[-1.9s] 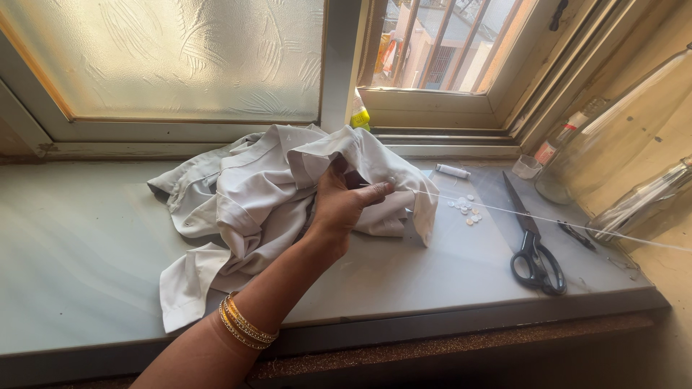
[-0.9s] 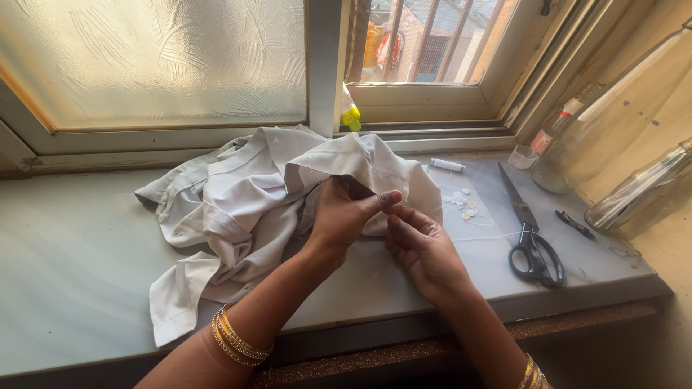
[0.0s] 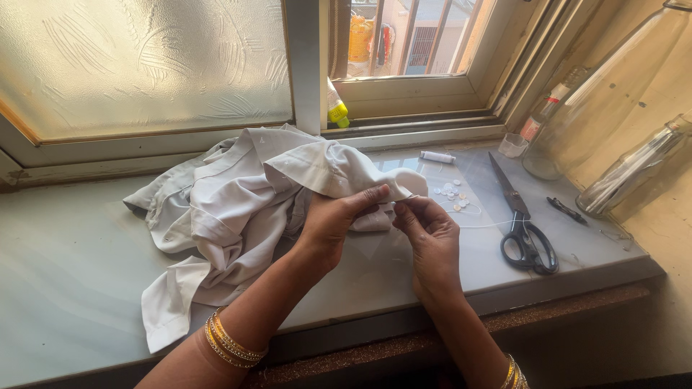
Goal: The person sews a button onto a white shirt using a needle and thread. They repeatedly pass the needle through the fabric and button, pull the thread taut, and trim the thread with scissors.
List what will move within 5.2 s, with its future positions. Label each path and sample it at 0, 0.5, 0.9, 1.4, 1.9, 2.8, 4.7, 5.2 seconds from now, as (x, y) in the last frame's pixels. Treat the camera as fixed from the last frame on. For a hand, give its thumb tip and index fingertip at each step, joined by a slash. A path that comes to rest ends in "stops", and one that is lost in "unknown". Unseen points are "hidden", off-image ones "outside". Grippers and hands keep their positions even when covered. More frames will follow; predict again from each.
left hand: (381, 191)/(371, 172) (382, 190)/(372, 172) (385, 193)/(377, 177) (385, 192)/(382, 177) (388, 193)/(384, 180) (389, 196)/(390, 188) (377, 187)/(363, 167) (384, 192)/(369, 176)

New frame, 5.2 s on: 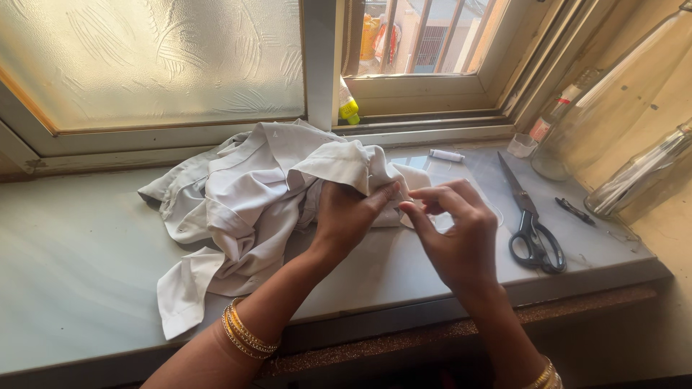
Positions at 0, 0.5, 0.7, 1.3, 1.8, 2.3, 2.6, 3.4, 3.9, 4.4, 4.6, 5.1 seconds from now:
needle with white thread: (404, 199) (463, 186) (535, 195) (449, 195) (424, 204) (424, 204) (426, 209) (418, 221) (434, 218) (430, 220) (430, 220) (444, 202)
left hand: (397, 188)/(383, 171) (396, 188)/(379, 167) (392, 187)/(376, 165) (389, 182)/(383, 169) (403, 192)/(397, 182) (409, 203)/(404, 193) (410, 213)/(407, 208) (420, 207)/(414, 194) (422, 214)/(412, 200) (424, 217)/(412, 206) (419, 210)/(413, 201) (396, 185)/(394, 176)
right hand: (409, 205)/(416, 194) (477, 188)/(482, 190) (547, 195)/(555, 196) (463, 191)/(477, 169) (431, 212)/(429, 202) (432, 213)/(428, 200) (428, 215)/(433, 195) (410, 224)/(415, 219) (431, 214)/(434, 211) (433, 219)/(432, 221) (435, 219)/(438, 220) (460, 203)/(459, 203)

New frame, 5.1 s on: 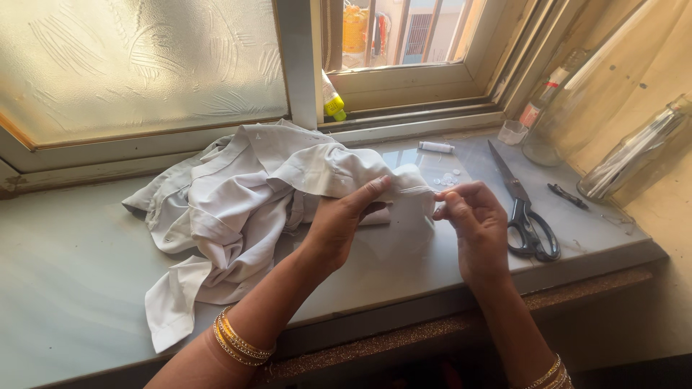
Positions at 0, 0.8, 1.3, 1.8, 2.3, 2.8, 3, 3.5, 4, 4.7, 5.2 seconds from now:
needle with white thread: (434, 197) (600, 199) (401, 200) (402, 200) (513, 193) (429, 239) (400, 224) (399, 219) (407, 215) (412, 216) (414, 213)
small white button: hidden (380, 185) (387, 187) (397, 190) (384, 182) (383, 191) (390, 195) (398, 205) (406, 206) (412, 209) (412, 208)
left hand: (383, 182)/(382, 172) (371, 175)/(369, 170) (376, 179)/(374, 170) (387, 187)/(383, 175) (373, 176)/(367, 167) (380, 176)/(371, 170) (386, 183)/(375, 172) (394, 193)/(384, 176) (397, 198)/(390, 182) (398, 202)/(397, 194) (399, 204)/(393, 188)
right hand: (450, 197)/(449, 196) (654, 173)/(670, 164) (406, 213)/(405, 195) (406, 205)/(409, 197) (527, 193)/(531, 190) (440, 240)/(428, 200) (414, 229)/(411, 213) (408, 223)/(406, 211) (412, 221)/(412, 209) (416, 220)/(415, 209) (422, 218)/(429, 204)

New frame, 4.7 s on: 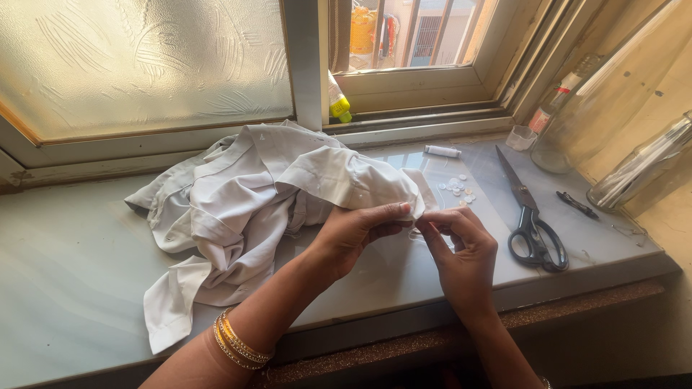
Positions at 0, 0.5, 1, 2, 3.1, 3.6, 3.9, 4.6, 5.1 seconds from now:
needle with white thread: (416, 221) (419, 219) (408, 216) (604, 214) (501, 203) (461, 214) (427, 214) (419, 218) (422, 220)
left hand: (403, 207)/(402, 199) (404, 210)/(398, 192) (404, 213)/(398, 196) (388, 194)/(376, 176) (384, 194)/(372, 174) (393, 194)/(388, 181) (399, 200)/(391, 187) (405, 206)/(403, 196) (410, 221)/(407, 213)
right hand: (420, 226)/(420, 214) (426, 224)/(434, 210) (411, 217)/(413, 211) (663, 174)/(675, 165) (514, 201)/(517, 200) (468, 202)/(477, 182) (434, 220)/(437, 211) (427, 224)/(424, 210) (423, 227)/(433, 206)

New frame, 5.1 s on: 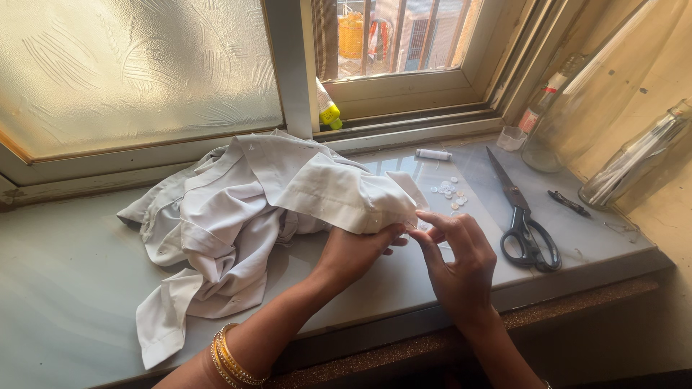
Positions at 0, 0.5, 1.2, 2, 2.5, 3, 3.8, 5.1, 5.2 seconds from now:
needle with white thread: (412, 225) (412, 222) (415, 234) (428, 210) (554, 205) (614, 229) (454, 211) (405, 227) (406, 226)
small white button: hidden hidden hidden hidden (382, 203) (384, 202) (382, 202) (399, 218) (399, 219)
left hand: (400, 226)/(399, 218) (396, 212)/(397, 206) (410, 226)/(405, 212) (381, 195)/(372, 187) (376, 194)/(364, 180) (378, 196)/(366, 184) (378, 195)/(369, 183) (390, 205)/(383, 192) (390, 206)/(381, 191)
right hand: (413, 232)/(422, 211) (387, 263)/(389, 251) (417, 234)/(413, 230) (439, 217)/(435, 214) (595, 197)/(600, 203) outside/(687, 204) (463, 213)/(466, 214) (407, 231)/(409, 223) (409, 230)/(411, 222)

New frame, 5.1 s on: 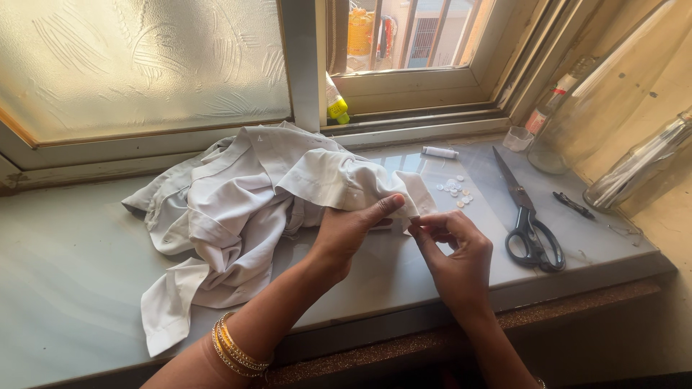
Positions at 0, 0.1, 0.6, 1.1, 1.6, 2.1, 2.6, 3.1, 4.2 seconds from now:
needle with white thread: (411, 223) (413, 222) (415, 222) (421, 221) (413, 220) (441, 223) (616, 222) (405, 216) (502, 214)
small white button: (405, 214) (406, 214) (410, 215) (415, 217) hidden hidden hidden (397, 217) (390, 205)
left hand: (397, 200)/(390, 187) (397, 201)/(388, 186) (401, 209)/(391, 189) (402, 215)/(394, 192) (410, 216)/(400, 197) (390, 202)/(375, 180) (389, 201)/(378, 179) (396, 204)/(388, 186) (384, 196)/(374, 176)
right hand: (413, 227)/(416, 219) (415, 226)/(418, 218) (416, 225)/(421, 219) (420, 225)/(423, 218) (416, 227)/(423, 214) (491, 214)/(490, 212) (672, 216)/(671, 209) (409, 220)/(415, 210) (519, 215)/(522, 213)

